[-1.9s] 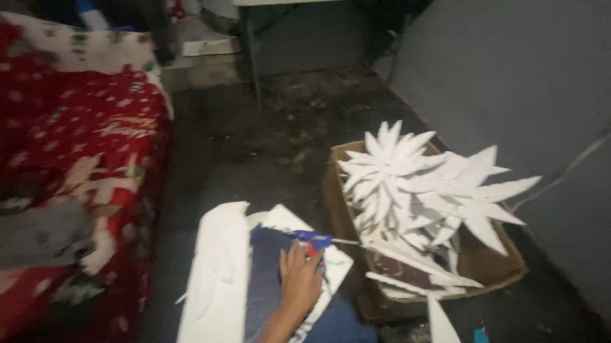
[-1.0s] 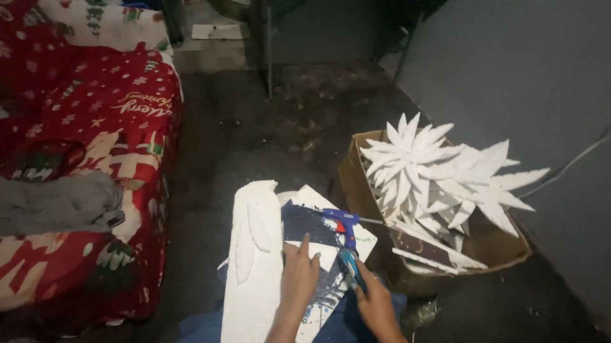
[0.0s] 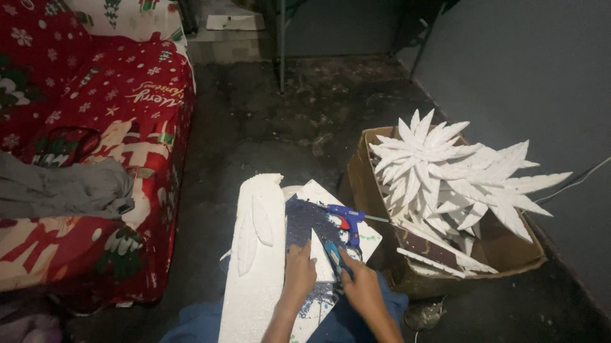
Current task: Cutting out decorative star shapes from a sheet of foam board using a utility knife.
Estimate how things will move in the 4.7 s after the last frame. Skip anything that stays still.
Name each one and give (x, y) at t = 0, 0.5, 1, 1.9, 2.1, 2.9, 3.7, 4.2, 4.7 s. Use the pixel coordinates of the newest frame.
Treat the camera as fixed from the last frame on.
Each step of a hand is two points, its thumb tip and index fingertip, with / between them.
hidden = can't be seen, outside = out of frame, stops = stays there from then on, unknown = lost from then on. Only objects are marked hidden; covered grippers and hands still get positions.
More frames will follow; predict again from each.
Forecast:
blue utility knife: (335, 256) (331, 255) (329, 252) (327, 252) (328, 253) (328, 258) (329, 267) (333, 277) (333, 282)
right hand: (343, 272)/(340, 246) (339, 269)/(334, 245) (339, 271)/(333, 245) (338, 272)/(331, 245) (339, 274)/(332, 246) (339, 272)/(333, 249) (340, 286)/(332, 259) (344, 298)/(336, 270) (342, 302)/(338, 274)

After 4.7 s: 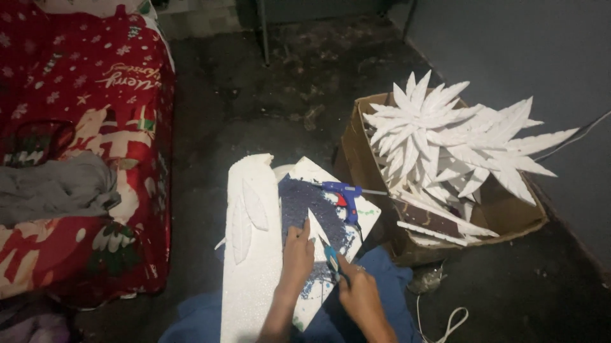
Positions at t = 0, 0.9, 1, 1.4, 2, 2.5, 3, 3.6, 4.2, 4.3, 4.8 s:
blue utility knife: (333, 260) (335, 284) (334, 281) (333, 282) (409, 305) (370, 280) (325, 253) (321, 251) (321, 255) (318, 255) (324, 265)
left hand: (310, 240)/(306, 218) (307, 241)/(311, 219) (308, 240)/(313, 218) (306, 239)/(310, 216) (309, 231)/(321, 226) (326, 254)/(294, 223) (304, 246)/(291, 221) (303, 246)/(291, 221) (300, 244)/(293, 221) (296, 245)/(293, 222) (301, 245)/(291, 222)
right hand: (343, 280)/(337, 253) (344, 310)/(341, 277) (344, 307)/(341, 278) (341, 307)/(340, 280) (412, 324)/(418, 295) (376, 303)/(377, 270) (337, 271)/(332, 243) (331, 268)/(326, 242) (334, 273)/(327, 247) (330, 269)/(324, 245) (337, 282)/(330, 257)

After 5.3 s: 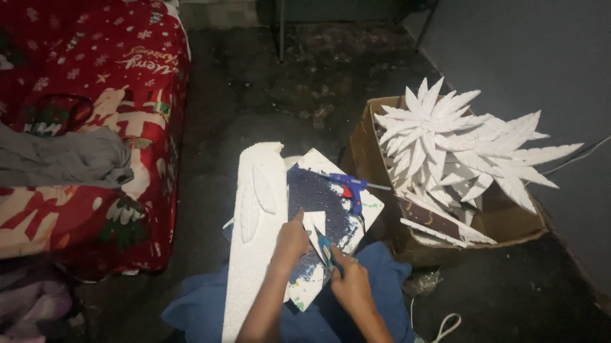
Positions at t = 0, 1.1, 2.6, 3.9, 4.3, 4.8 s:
blue utility knife: (326, 252) (335, 266) (339, 284) (338, 268) stops
left hand: (306, 236)/(299, 209) (306, 215)/(301, 199) (318, 221)/(301, 202) (300, 221)/(303, 211) stops
right hand: (337, 269)/(331, 244) (348, 289)/(340, 260) (353, 308)/(345, 279) (344, 284)/(342, 257) (343, 286)/(340, 261) (343, 283)/(339, 255)

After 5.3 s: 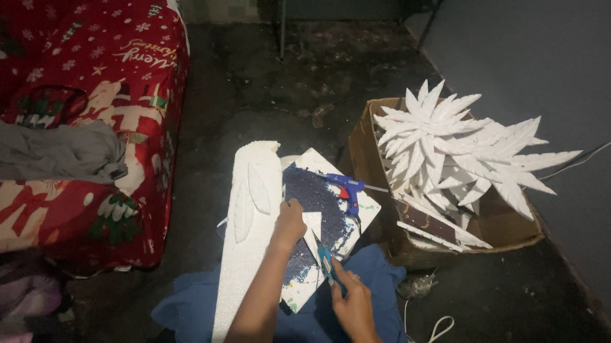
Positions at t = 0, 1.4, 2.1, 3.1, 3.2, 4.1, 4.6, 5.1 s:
blue utility knife: (327, 266) (327, 265) (329, 269) (329, 276) (339, 274) (326, 249) (320, 245) (317, 242)
right hand: (335, 284)/(333, 257) (336, 281)/(330, 255) (338, 287)/(333, 261) (337, 294)/(335, 268) (345, 293)/(343, 266) (333, 267)/(332, 240) (326, 261)/(325, 237) (325, 260)/(323, 234)

